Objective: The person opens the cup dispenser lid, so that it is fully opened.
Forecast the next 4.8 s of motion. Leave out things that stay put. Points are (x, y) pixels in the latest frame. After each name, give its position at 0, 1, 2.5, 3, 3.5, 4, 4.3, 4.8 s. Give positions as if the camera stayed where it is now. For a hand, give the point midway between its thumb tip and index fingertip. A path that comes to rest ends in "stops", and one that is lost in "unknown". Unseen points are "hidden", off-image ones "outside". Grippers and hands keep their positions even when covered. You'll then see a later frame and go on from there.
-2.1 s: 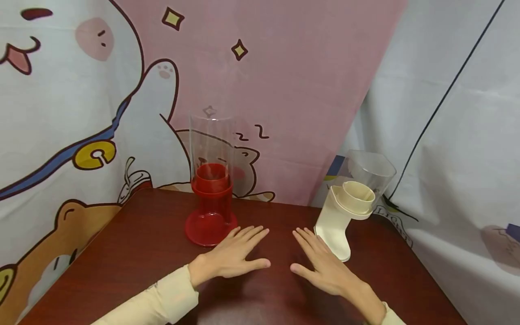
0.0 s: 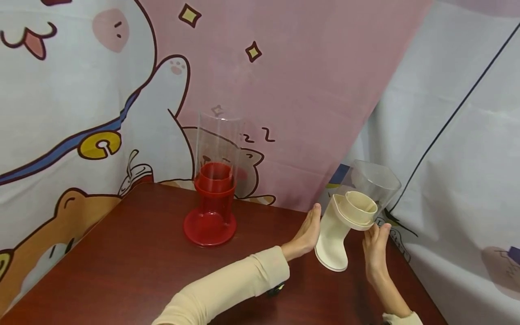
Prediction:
cream cup dispenser base: (342, 227) (344, 226) (341, 232) (337, 233) (330, 234) (328, 236) (325, 238) (314, 246)
clear plastic dispenser cover: (368, 188) (368, 188) (363, 194) (362, 194) (356, 196) (354, 196) (350, 197) (339, 204)
left hand: (324, 205) (345, 196) (335, 194) (334, 202) (335, 223) (335, 214) (333, 219) (321, 229)
right hand: (386, 221) (377, 206) unknown

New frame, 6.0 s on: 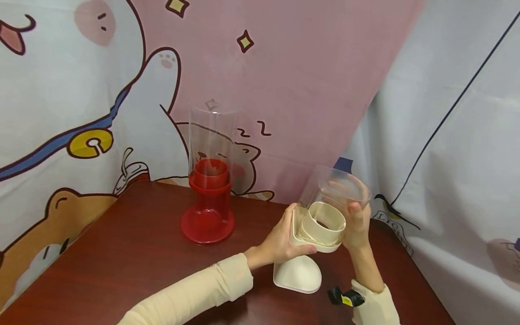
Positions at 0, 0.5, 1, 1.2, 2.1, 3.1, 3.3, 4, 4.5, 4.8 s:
right hand: (357, 188) (362, 193) (362, 199) (362, 198) (360, 192) (357, 188) (357, 188) (356, 191) (354, 187) (356, 186)

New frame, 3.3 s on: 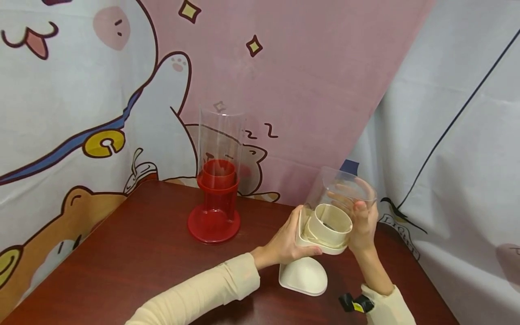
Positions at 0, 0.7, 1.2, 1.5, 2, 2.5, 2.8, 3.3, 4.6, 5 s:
clear plastic dispenser cover: (340, 200) (339, 199) (338, 200) (340, 198) (344, 201) (355, 198) (385, 203) (411, 209) (405, 246) (400, 241)
right hand: (363, 189) (363, 192) (361, 189) (363, 188) (368, 197) (385, 198) (424, 198) (456, 205) (429, 234) (420, 234)

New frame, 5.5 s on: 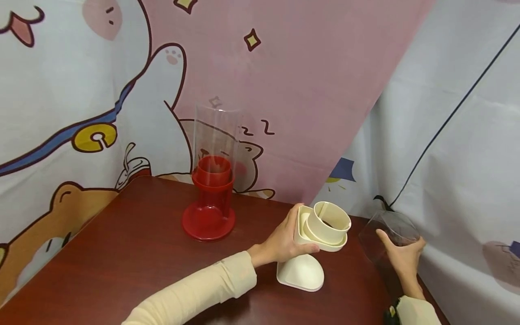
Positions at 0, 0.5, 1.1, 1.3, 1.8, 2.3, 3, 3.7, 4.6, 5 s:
cream cup dispenser base: (314, 244) (314, 243) (314, 244) (314, 244) (317, 245) (321, 247) (321, 246) (335, 246) (354, 235) (355, 228)
left hand: (318, 227) (319, 228) (319, 227) (314, 227) (318, 232) (316, 217) (315, 203) (332, 205) (350, 198) (351, 194)
right hand: (410, 234) (427, 221) (336, 199) (336, 203) (342, 199) (356, 208) (366, 215) (375, 221) (390, 209) (389, 205)

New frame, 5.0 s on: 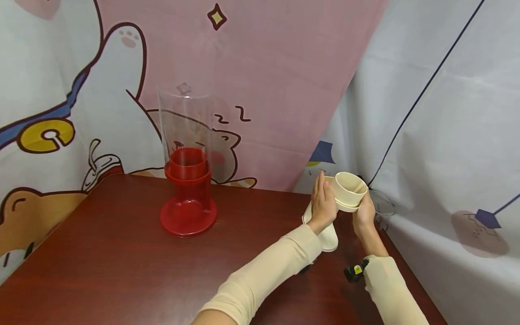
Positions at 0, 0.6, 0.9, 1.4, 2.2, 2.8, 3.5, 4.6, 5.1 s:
left hand: (330, 176) (331, 174) (316, 176) (299, 187) (280, 201) (270, 206) (236, 207) (161, 195) (157, 173)
right hand: (367, 184) (366, 183) (376, 186) (377, 198) (375, 220) (353, 225) (325, 215) (269, 198) (240, 182)

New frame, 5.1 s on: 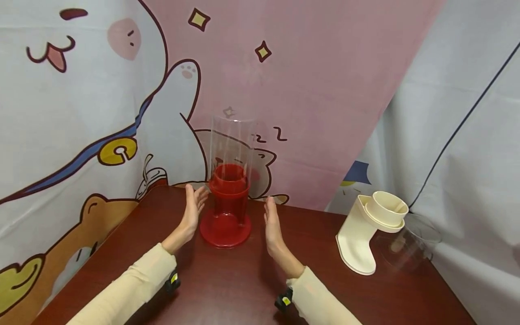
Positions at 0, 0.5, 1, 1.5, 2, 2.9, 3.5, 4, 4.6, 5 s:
red cup dispenser with clear tube: (229, 181) (230, 181) (229, 182) (235, 187) (236, 189) (237, 193) (238, 195) (243, 199) (264, 212) (277, 222)
left hand: (202, 186) (213, 172) (213, 173) (218, 184) (212, 180) (219, 182) (225, 174) (230, 182) (248, 196) (258, 203)
right hand: (276, 198) (264, 178) (256, 184) (257, 183) (268, 178) (263, 181) (272, 177) (271, 182) (292, 195) (306, 204)

